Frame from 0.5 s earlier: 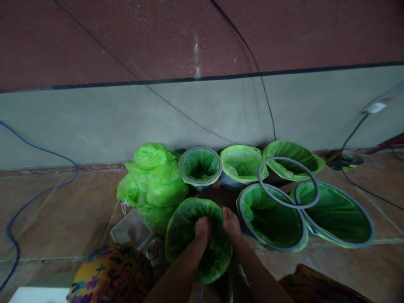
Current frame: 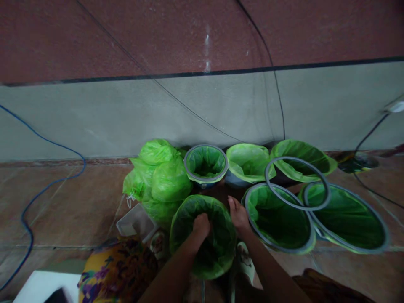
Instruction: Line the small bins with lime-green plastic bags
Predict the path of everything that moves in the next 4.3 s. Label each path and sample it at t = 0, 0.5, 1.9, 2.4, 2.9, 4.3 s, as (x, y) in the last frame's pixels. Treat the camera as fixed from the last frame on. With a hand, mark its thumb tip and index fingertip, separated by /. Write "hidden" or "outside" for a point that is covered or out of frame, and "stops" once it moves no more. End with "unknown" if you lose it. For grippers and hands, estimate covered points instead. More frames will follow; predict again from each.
lime-green plastic bag: (203, 237) (203, 227) (204, 226) (203, 226) (204, 227) (199, 223)
left hand: (210, 222)/(209, 222) (203, 212)/(200, 212) (213, 208)/(215, 210) (207, 213)/(209, 215) (206, 215)/(208, 217) (191, 187)/(194, 188)
right hand: (230, 202)/(227, 199) (229, 218)/(228, 217) (232, 197)/(226, 195) (222, 205)/(223, 198) unknown

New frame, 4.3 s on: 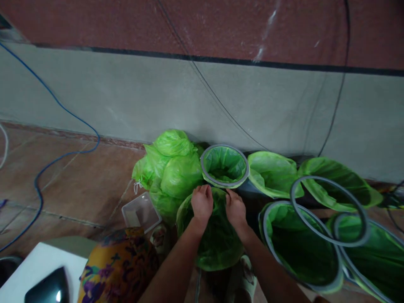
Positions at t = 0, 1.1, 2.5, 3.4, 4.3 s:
left hand: (208, 189)/(209, 190) (194, 188)/(189, 186) (202, 185)/(196, 180) (198, 199)/(199, 195) (209, 194)/(206, 197)
right hand: (228, 196)/(227, 190) (239, 229)/(243, 233) (236, 217)/(244, 213) (220, 198)/(218, 195) (221, 195)/(220, 197)

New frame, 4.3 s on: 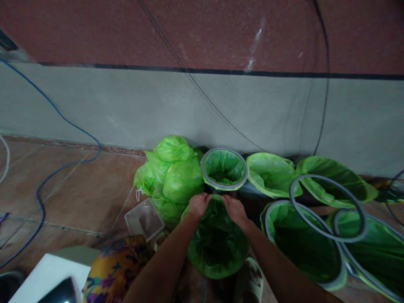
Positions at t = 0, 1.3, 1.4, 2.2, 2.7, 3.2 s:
gray plastic bin ring: (328, 208) (328, 208) (328, 208) (268, 220) (228, 228) (216, 237)
left hand: (211, 196)/(208, 200) (208, 197)/(206, 197) (207, 198)/(206, 198) (194, 197)/(191, 187) (182, 191)/(193, 199) (186, 216)/(189, 214)

